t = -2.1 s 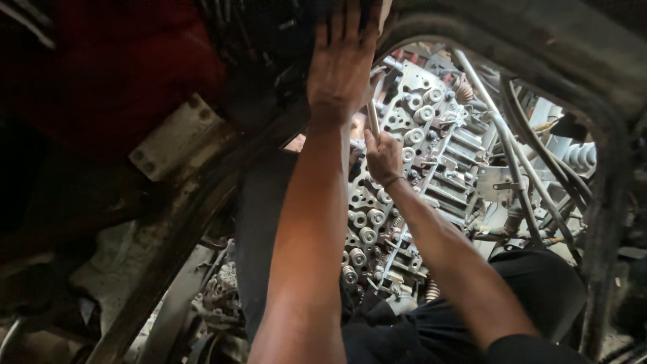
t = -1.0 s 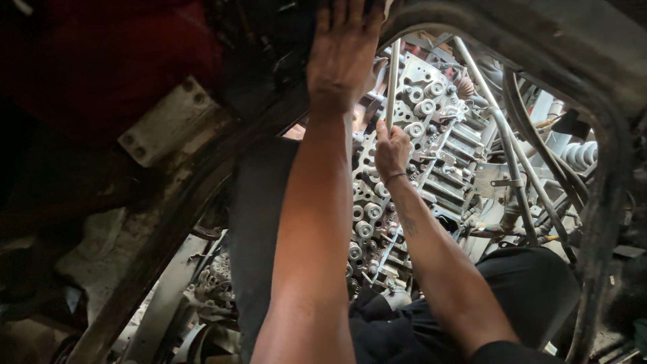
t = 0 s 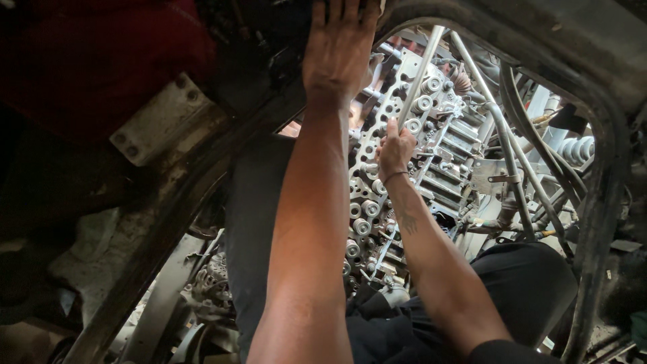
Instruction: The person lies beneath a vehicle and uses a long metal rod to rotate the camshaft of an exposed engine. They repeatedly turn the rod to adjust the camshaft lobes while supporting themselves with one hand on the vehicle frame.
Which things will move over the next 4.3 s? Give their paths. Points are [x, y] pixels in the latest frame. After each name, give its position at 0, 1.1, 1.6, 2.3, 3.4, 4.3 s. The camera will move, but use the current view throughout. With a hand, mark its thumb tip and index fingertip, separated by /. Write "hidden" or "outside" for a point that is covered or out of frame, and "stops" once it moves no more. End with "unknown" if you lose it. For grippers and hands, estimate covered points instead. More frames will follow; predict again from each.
long metal rod wrench: [408, 101] [441, 122] [437, 106] [391, 104] [379, 108] [380, 110]
right hand: [393, 114]/[387, 129] [418, 128]/[411, 142] [420, 108]/[412, 125] [381, 109]/[386, 132] [369, 115]/[371, 136] [369, 117]/[371, 136]

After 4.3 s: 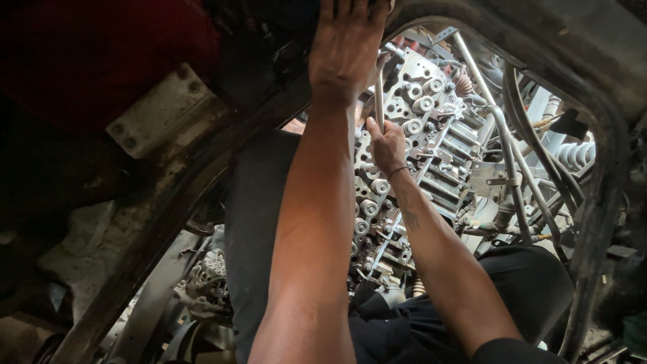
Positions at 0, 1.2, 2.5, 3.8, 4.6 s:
long metal rod wrench: [380, 109] [379, 108] [379, 107] [387, 103] [407, 99]
right hand: [369, 116]/[370, 135] [368, 115]/[369, 135] [368, 118]/[368, 135] [373, 117]/[375, 134] [389, 117]/[389, 135]

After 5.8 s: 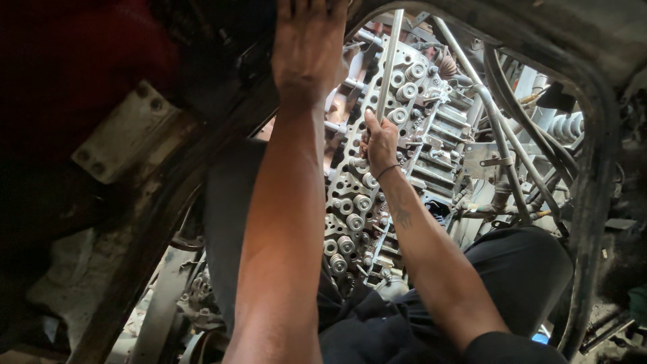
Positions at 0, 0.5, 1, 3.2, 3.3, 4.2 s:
long metal rod wrench: [385, 87] [384, 88] [386, 87] [429, 106] [430, 102] [420, 91]
right hand: [368, 111]/[370, 127] [369, 111]/[370, 127] [368, 107]/[372, 123] [412, 106]/[404, 124] [412, 104]/[404, 121] [400, 104]/[397, 120]

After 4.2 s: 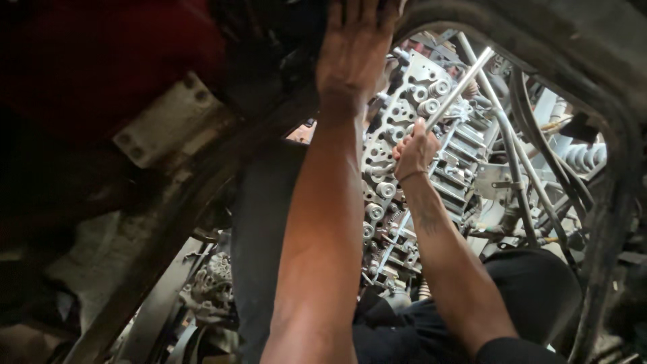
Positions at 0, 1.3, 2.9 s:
long metal rod wrench: [443, 108] [435, 111] [427, 109]
right hand: [422, 119]/[417, 134] [430, 144]/[434, 164] [425, 149]/[428, 158]

